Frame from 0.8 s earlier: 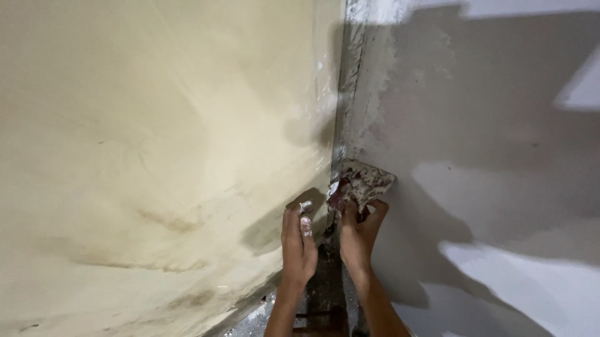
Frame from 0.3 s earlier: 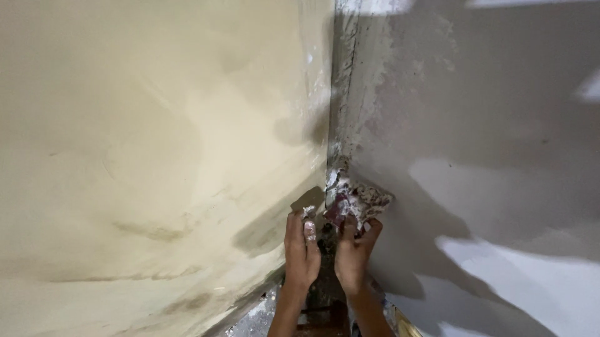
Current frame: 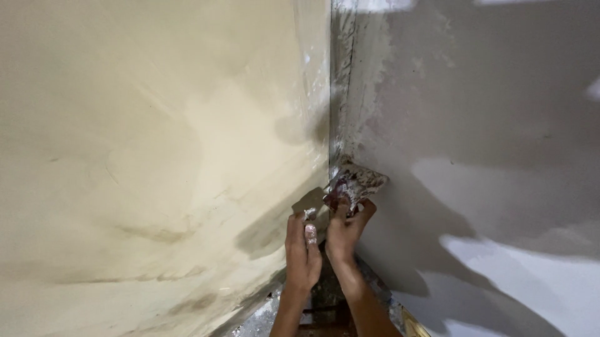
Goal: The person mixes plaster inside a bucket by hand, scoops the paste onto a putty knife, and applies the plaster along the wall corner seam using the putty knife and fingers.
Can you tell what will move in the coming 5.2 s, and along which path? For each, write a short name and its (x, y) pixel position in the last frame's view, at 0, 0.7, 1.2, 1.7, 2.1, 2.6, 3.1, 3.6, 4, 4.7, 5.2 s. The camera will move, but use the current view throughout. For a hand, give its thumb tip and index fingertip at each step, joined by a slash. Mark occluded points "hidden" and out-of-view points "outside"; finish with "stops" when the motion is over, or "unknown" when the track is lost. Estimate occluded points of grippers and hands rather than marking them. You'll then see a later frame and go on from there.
plaster-covered putty knife: (354, 185) (355, 185) (358, 180) (362, 212) (353, 198) (358, 183) (352, 200) (362, 197) (363, 178) (371, 211) (364, 198)
left hand: (308, 227)/(308, 211) (309, 241)/(312, 225) (304, 248)/(306, 232) (305, 247)/(306, 230) (317, 239)/(320, 224) (304, 247)/(298, 224) (292, 247)/(297, 228) (314, 244)/(314, 225) (302, 251)/(307, 234) (303, 253)/(302, 233) (315, 243)/(314, 222)
right hand: (346, 202)/(361, 196) (349, 192)/(371, 193) (347, 194)/(362, 188) (352, 232)/(368, 223) (344, 213)/(359, 206) (342, 200)/(356, 192) (341, 226)/(355, 215) (346, 210)/(363, 201) (341, 188)/(357, 181) (360, 229)/(371, 225) (349, 214)/(363, 207)

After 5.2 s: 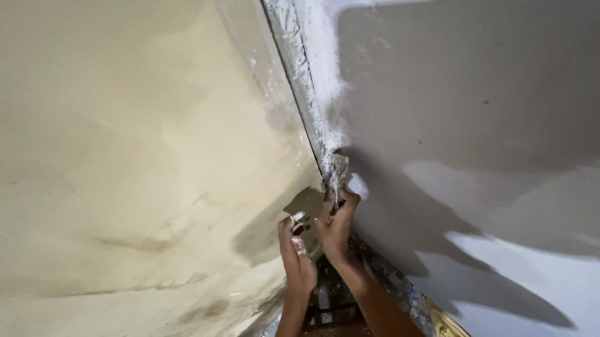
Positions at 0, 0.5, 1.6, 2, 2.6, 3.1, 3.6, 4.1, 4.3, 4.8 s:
plaster-covered putty knife: (337, 178) (326, 173) (327, 171) (340, 179) (322, 167) (327, 179) (327, 162) (340, 188) (337, 205) (351, 292)
left hand: (295, 239)/(293, 217) (272, 251)/(271, 228) (283, 245)/(282, 224) (293, 239)/(286, 217) (283, 240)/(280, 217) (294, 238)/(293, 218) (292, 254)/(288, 229) (290, 276)/(283, 247) (288, 291)/(286, 260) (276, 324)/(278, 294)
right hand: (327, 199)/(339, 188) (318, 205)/(326, 193) (319, 197)/(325, 194) (333, 202)/(342, 196) (313, 195)/(321, 184) (323, 200)/(331, 190) (312, 177)/(318, 171) (340, 218)/(346, 209) (350, 228)/(358, 219) (372, 295)/(378, 276)

